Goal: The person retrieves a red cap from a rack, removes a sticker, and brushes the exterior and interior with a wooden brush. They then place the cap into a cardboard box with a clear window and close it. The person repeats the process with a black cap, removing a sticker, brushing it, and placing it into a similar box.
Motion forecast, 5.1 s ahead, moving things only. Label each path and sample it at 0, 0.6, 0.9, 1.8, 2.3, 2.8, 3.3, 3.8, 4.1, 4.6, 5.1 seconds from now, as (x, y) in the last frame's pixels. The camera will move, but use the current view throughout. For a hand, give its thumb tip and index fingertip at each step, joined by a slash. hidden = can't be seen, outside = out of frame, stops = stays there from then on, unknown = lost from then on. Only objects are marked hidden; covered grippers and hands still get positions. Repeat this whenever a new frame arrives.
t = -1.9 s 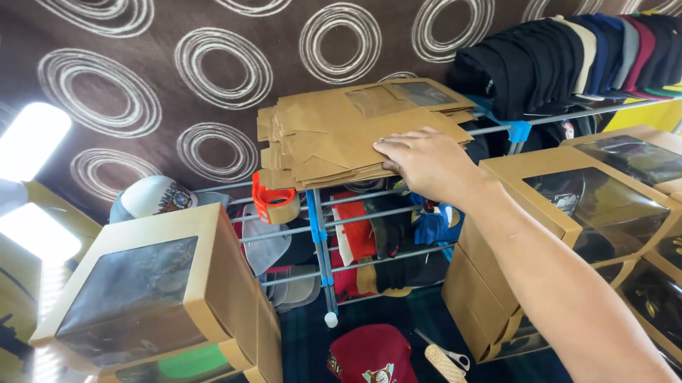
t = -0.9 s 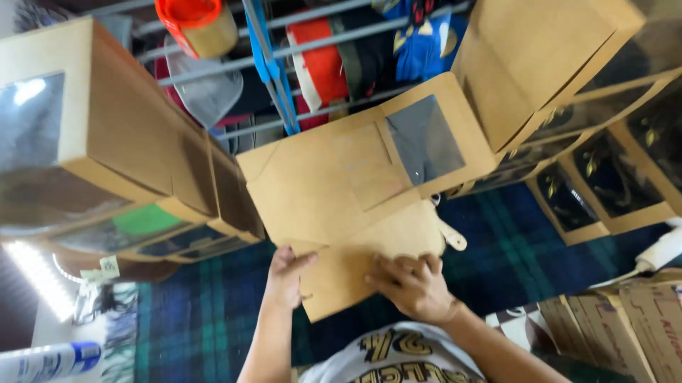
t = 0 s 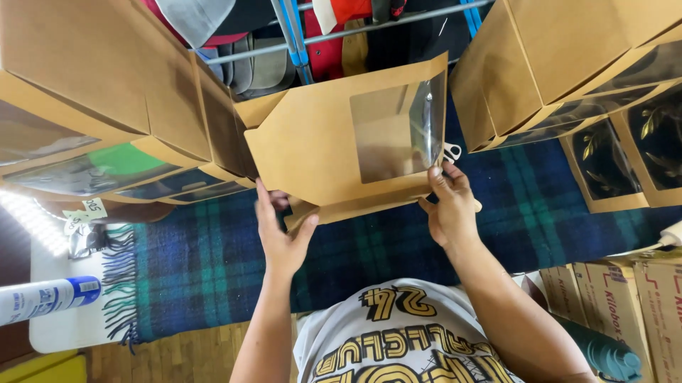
cardboard box with clear window: (350, 144) (346, 212) (357, 216) (356, 197) (364, 222) (383, 207) (384, 200) (398, 214) (407, 210) (400, 220) (403, 206)
left hand: (314, 216)/(258, 180) (269, 206)/(286, 178) (299, 226)/(296, 188) (469, 291)/(439, 233) (317, 183)/(291, 154) (337, 231)/(336, 186) (367, 282)/(335, 241) (395, 306)/(374, 242) (402, 307)/(365, 234) (392, 279)/(377, 240) (396, 277)/(364, 194)
right hand: (431, 166)/(446, 160) (418, 235)/(431, 207) (429, 240)/(436, 220) (430, 194)/(418, 177) (417, 220)/(398, 193) (416, 153)/(418, 113) (459, 169)/(441, 121) (419, 184)/(400, 143) (468, 171)/(439, 123) (437, 337)/(406, 268) (431, 272)/(446, 270)

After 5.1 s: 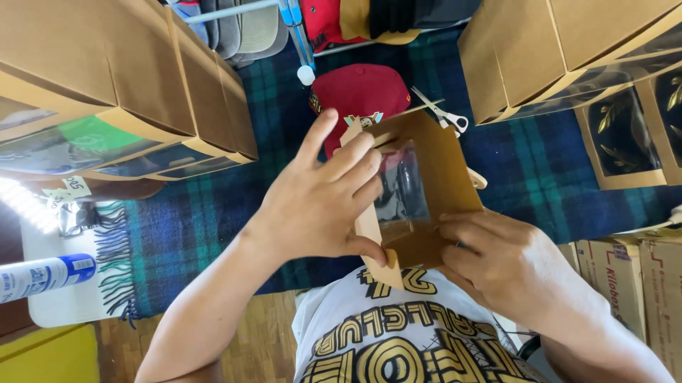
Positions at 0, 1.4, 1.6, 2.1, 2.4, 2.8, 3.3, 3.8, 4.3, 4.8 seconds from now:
cardboard box with clear window: (407, 191) (403, 179) (403, 181) (395, 182) (390, 182) (385, 190) (394, 189) (393, 187) (389, 188) (394, 201)
left hand: (398, 270)/(365, 178) (391, 179)/(384, 160) (393, 189)/(375, 191) (377, 188)/(364, 187) (379, 193)/(348, 143) (380, 193)/(356, 156) (377, 196)/(352, 146) (375, 200)/(354, 151) (380, 195)/(359, 152) (385, 203)/(368, 160)
right hand: (435, 261)/(451, 260) (407, 245)/(417, 227) (403, 230)/(414, 211) (396, 226)/(398, 202) (390, 228)/(395, 214) (396, 225)/(401, 225) (398, 224)/(399, 215) (390, 222)/(391, 212) (397, 229)/(390, 211) (391, 147)/(389, 125)

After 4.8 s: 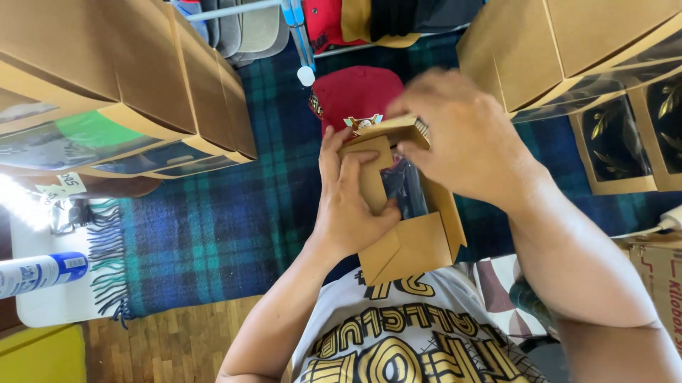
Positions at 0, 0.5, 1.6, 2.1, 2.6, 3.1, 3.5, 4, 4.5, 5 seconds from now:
cardboard box with clear window: (400, 202) (406, 203) (400, 203) (400, 206) (397, 206) (355, 207) (315, 212) (342, 214) (321, 198) (314, 199)
left hand: (389, 203)/(374, 161) (388, 203)/(388, 168) (397, 198)/(392, 172) (393, 198)/(385, 168) (395, 196)/(383, 160) (323, 205)/(314, 152) (263, 204)/(261, 181) (280, 164)/(280, 145) (317, 276)/(287, 246) (229, 216)/(222, 229)
right hand: (399, 148)/(398, 126) (445, 159)/(426, 172) (400, 198)/(407, 162) (401, 194)/(397, 170) (397, 188)/(417, 136) (437, 168)/(438, 154) (372, 218)/(381, 177) (400, 198)/(397, 185) (378, 181)/(362, 173) (363, 221)/(378, 157)

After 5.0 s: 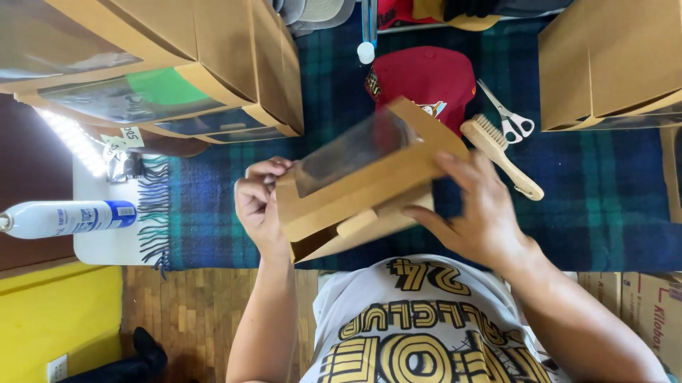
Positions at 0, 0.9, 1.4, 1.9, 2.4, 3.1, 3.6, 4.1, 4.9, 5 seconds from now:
cardboard box with clear window: (362, 186) (385, 188) (373, 185) (354, 174) (355, 168) (403, 144) (407, 162) (410, 164) (407, 170) (405, 167)
red cap with duck logo: (421, 90) (421, 90) (421, 90) (428, 88) (496, 28) (421, 176) (417, 163) (402, 179) (447, 162) (447, 162)
left hand: (276, 193)/(266, 204) (350, 190)/(339, 144) (324, 191)/(328, 154) (298, 205)/(303, 162) (298, 198)/(309, 152) (354, 147)/(344, 132) (350, 167)/(356, 133) (366, 168)/(370, 131) (350, 164)/(360, 128) (350, 162)/(358, 128)
right hand: (409, 216)/(439, 151) (418, 264)/(420, 248) (479, 211)/(463, 196) (420, 150)/(418, 140) (546, 78)/(559, 67) (498, 205)/(493, 192) (464, 198)/(456, 183) (415, 211)/(411, 206) (465, 177)/(462, 179) (466, 176)/(459, 173)

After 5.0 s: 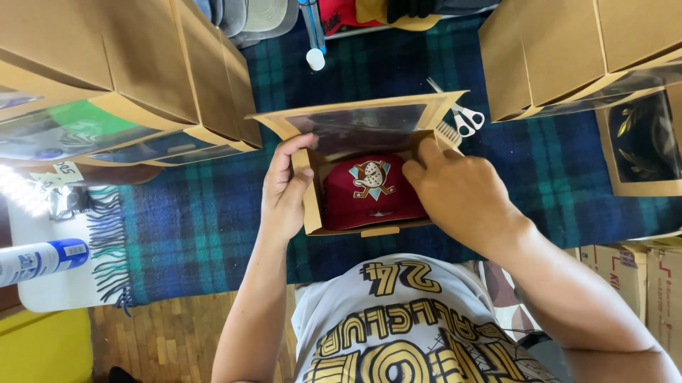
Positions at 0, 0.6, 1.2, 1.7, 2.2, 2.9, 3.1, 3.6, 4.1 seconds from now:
cardboard box with clear window: (364, 172) (372, 131) (367, 127) (371, 147) (384, 169) (384, 163) (383, 165) (371, 150) (373, 154)
wooden brush: (449, 137) (459, 112) (464, 98) (461, 88) stops
left hand: (309, 173)/(312, 138) (313, 155)/(319, 120) (312, 151)/(316, 117) (311, 147)/(281, 136) (304, 165)/(286, 143) (330, 221)/(305, 170) (333, 233)/(308, 180) (320, 199)/(313, 182) (328, 204)/(322, 194)
right hand: (425, 175)/(418, 172) (461, 151)/(457, 136) (466, 132)/(477, 106) (422, 154)/(462, 82) (426, 155)/(459, 128) (473, 152)/(467, 126) (452, 187)/(455, 149) (440, 175)/(442, 169) (440, 183)/(443, 184)

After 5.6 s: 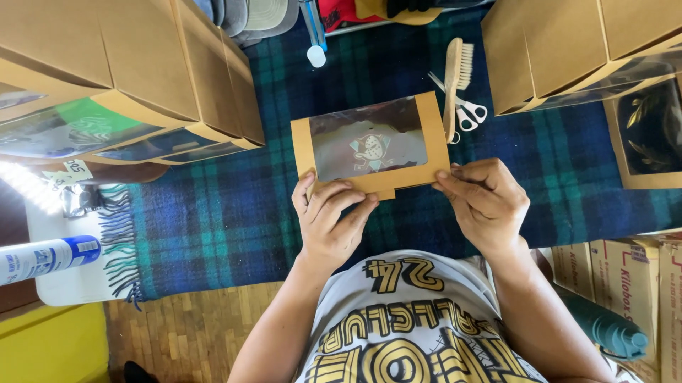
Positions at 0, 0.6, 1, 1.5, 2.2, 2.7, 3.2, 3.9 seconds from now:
cardboard box with clear window: (370, 146) (367, 150) (368, 148) (366, 148) (375, 145) (371, 126) (368, 133) (366, 136)
red cap with duck logo: (371, 150) (371, 150) (371, 150) (371, 150) (370, 144) (363, 134) (362, 149) (353, 156)
left hand: (374, 195)/(377, 198) (383, 197)/(355, 207) (374, 193)/(360, 199) (367, 193)/(350, 193) (324, 197)/(301, 167) (327, 195)/(299, 174) (326, 209)/(321, 169) (334, 204)/(312, 168)
right hand: (438, 175)/(439, 174) (407, 197)/(440, 174) (391, 196)/(441, 178) (394, 192)/(437, 181) (428, 177)/(442, 149) (430, 186)/(440, 159) (419, 195)/(423, 159) (398, 206)/(417, 182)

